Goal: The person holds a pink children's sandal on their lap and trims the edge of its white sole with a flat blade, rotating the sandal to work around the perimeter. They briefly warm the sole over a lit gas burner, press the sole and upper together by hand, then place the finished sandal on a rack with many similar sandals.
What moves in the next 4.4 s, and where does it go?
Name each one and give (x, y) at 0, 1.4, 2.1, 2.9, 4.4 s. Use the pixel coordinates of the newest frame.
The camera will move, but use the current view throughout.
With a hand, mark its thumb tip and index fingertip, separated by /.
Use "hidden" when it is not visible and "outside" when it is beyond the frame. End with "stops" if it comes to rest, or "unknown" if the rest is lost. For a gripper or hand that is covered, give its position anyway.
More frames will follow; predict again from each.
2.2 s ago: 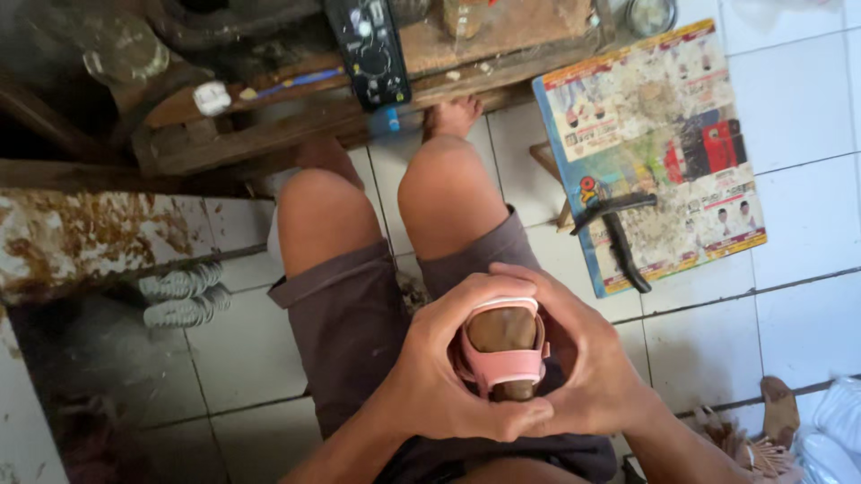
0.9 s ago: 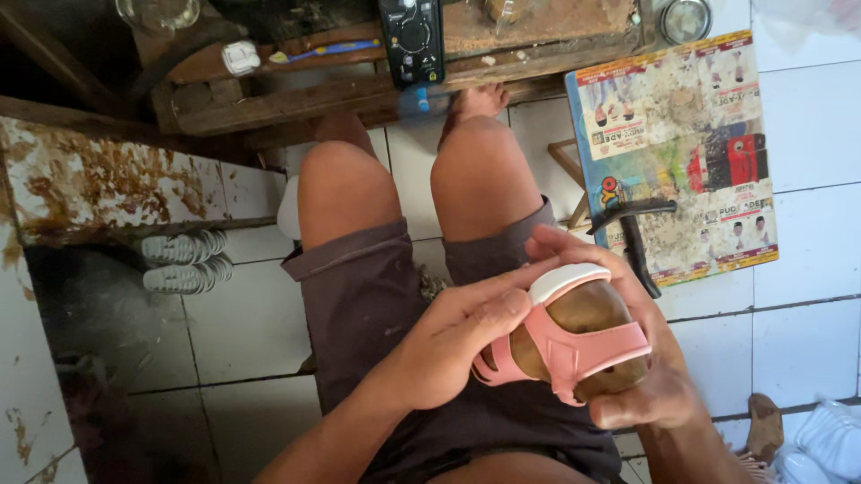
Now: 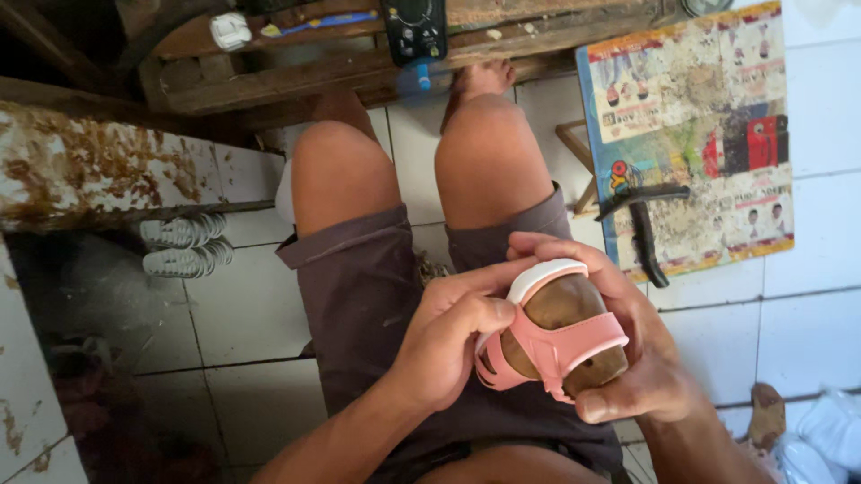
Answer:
pink sandal with white sole on a last: (554, 332) (461, 265) (502, 305) (480, 319) (686, 94)
left hand: (497, 311)/(545, 268) (500, 304)/(401, 184) (534, 336)/(474, 236) (479, 338)/(445, 270) (441, 242)/(423, 170)
right hand: (579, 405)/(540, 250) (530, 339)/(525, 322) (537, 395)/(525, 269) (517, 407)/(515, 275) (712, 100)/(691, 114)

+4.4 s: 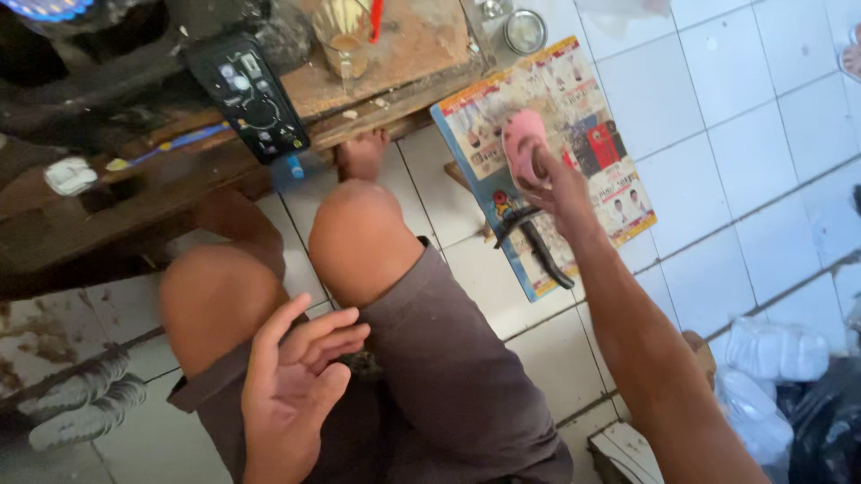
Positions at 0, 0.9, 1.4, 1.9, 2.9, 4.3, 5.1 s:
pink sandal with white sole on a last: (526, 148) (552, 123) (471, 249) (408, 354) (428, 386) (487, 304) (436, 370)
left hand: (339, 369)/(304, 303) (380, 321)/(375, 278) (423, 246)/(453, 214) (377, 404)/(334, 277) (475, 462)/(427, 316) (517, 355)/(489, 247) (367, 387)/(374, 262)
right hand: (546, 150)/(536, 161) (567, 157)/(531, 138) (502, 283)/(471, 306) (494, 359)/(430, 303) (449, 438)/(457, 355) (497, 303)/(476, 237) (469, 428)/(459, 360)

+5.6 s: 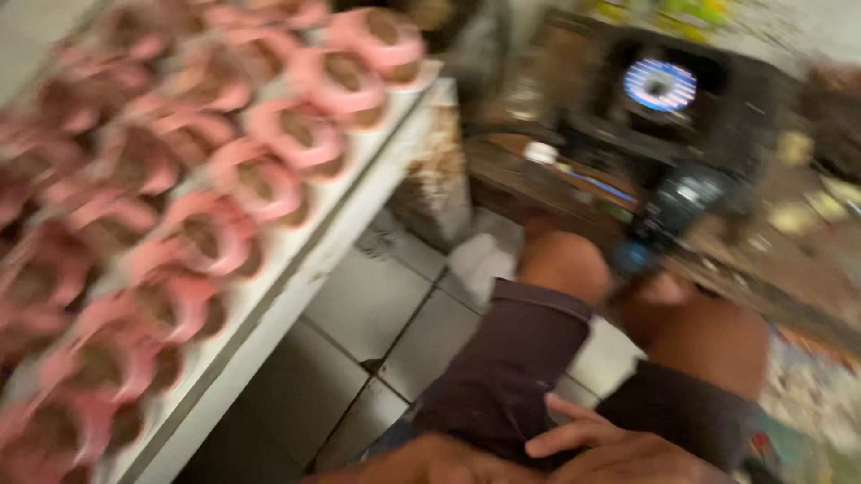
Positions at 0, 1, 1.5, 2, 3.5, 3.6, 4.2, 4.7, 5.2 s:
pink sandal upper on a last: hidden hidden hidden hidden (755, 196) (758, 197) (762, 203) (768, 209) (759, 200)
white sandal sole: hidden hidden hidden hidden (496, 223) (494, 229) (484, 222) (681, 13) (690, 16)
right hand: (606, 477)/(570, 466) (524, 296)/(509, 280) (680, 262)/(690, 243) (672, 265)/(686, 236) (829, 179)/(758, 163) (827, 182)/(756, 163) (833, 185)/(775, 164) (836, 184)/(777, 168) (823, 175)/(770, 160)

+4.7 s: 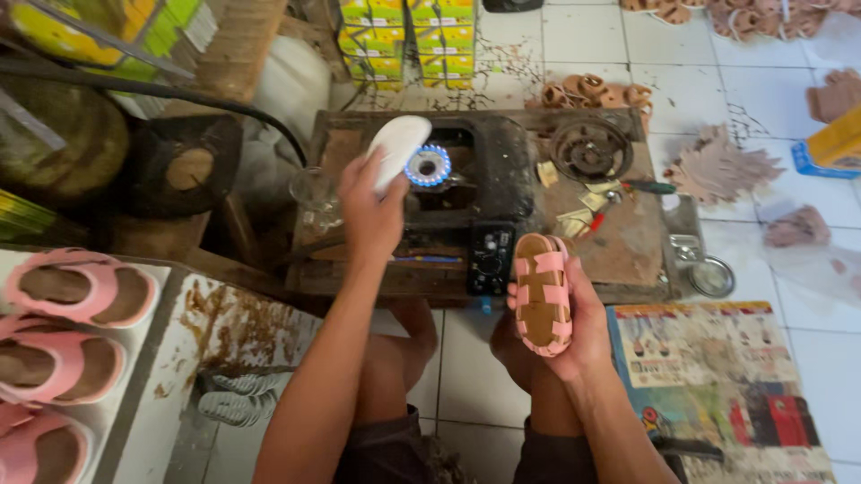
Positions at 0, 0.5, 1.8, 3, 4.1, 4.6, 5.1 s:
pink sandal upper on a last: (542, 294) (533, 288) (410, 130) (436, 149) (575, 408) outside outside
white sandal sole: (396, 151) (409, 142) (331, 157) (337, 148) (442, 340) outside outside
left hand: (402, 178)/(382, 147) (419, 154)/(377, 114) (318, 138)/(313, 137) (325, 134)/(304, 129) (378, 307)/(425, 273) (430, 473)/(469, 415) outside/(486, 456)
right hand: (574, 260)/(532, 255) (563, 253)/(524, 248) (403, 121)/(428, 124) (431, 141)/(449, 138) (632, 380)/(553, 356) outside/(581, 471) outside

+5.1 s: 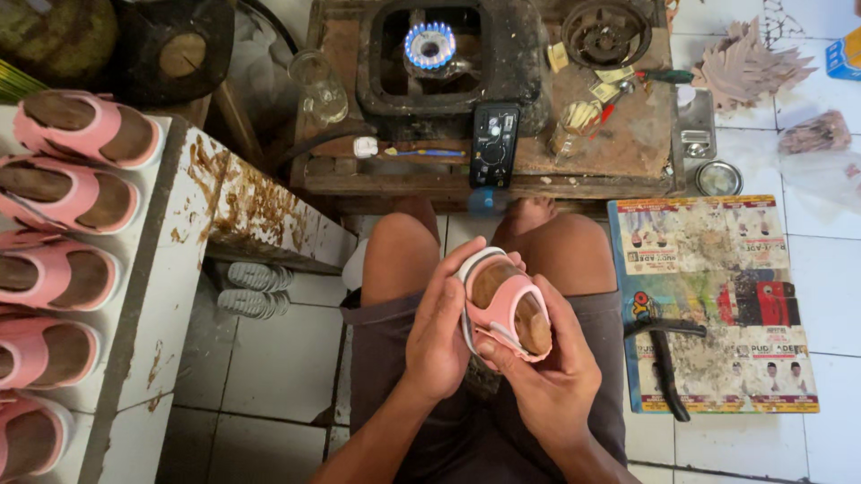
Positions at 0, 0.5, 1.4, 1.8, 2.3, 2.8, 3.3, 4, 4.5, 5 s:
pink sandal upper on a last: (509, 309) (505, 313) (472, 370) (462, 373) (464, 374) (471, 371) (472, 378) (497, 433) (566, 475) (518, 480)
white sandal sole: (471, 276) (471, 280) (451, 317) (443, 322) (441, 324) (441, 328) (443, 338) (501, 368) (544, 439) (508, 418)
left hand: (450, 278)/(482, 241) (452, 286)/(480, 253) (413, 341)/(453, 302) (405, 348)/(443, 309) (403, 350)/(443, 310) (408, 349)/(446, 312) (410, 361)/(440, 319) (457, 399)/(492, 371) outside/(539, 411) (480, 431)/(507, 423)
right hand: (487, 343)/(540, 283) (490, 344)/(537, 288) (442, 390)/(503, 345) (436, 395)/(493, 348) (434, 394)/(493, 345) (442, 394)/(498, 338) (447, 405)/(499, 342) (511, 449)/(503, 412) (602, 454)/(599, 404) (522, 474)/(538, 423)

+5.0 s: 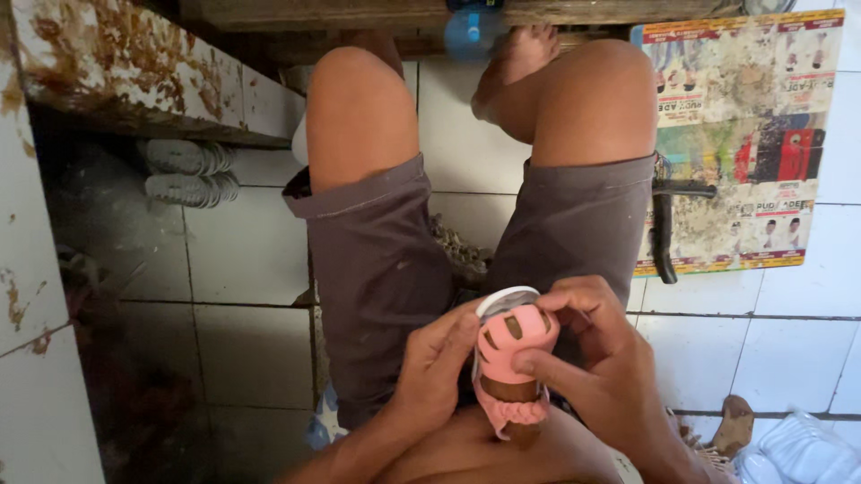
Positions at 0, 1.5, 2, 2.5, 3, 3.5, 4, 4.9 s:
pink sandal upper on a last: (515, 366) (457, 287) (447, 252) (444, 242) (501, 11) outside (478, 151) (484, 261)
white sandal sole: (503, 301) (496, 247) (492, 211) (485, 209) (500, 60) (511, 24) (527, 248) (516, 206)
left hand: (470, 318)/(500, 304) (451, 259)/(451, 196) (452, 230)/(445, 168) (436, 206)/(442, 145) (514, 89)/outside (563, 38)/outside (534, 261)/(539, 209) (492, 263)/(501, 189)
right hand: (520, 360)/(540, 306) (540, 324)/(540, 254) (520, 284)/(525, 195) (520, 289)/(527, 181) (537, 114)/(588, 29) (556, 55)/outside (542, 205)/(483, 215) (536, 243)/(538, 185)

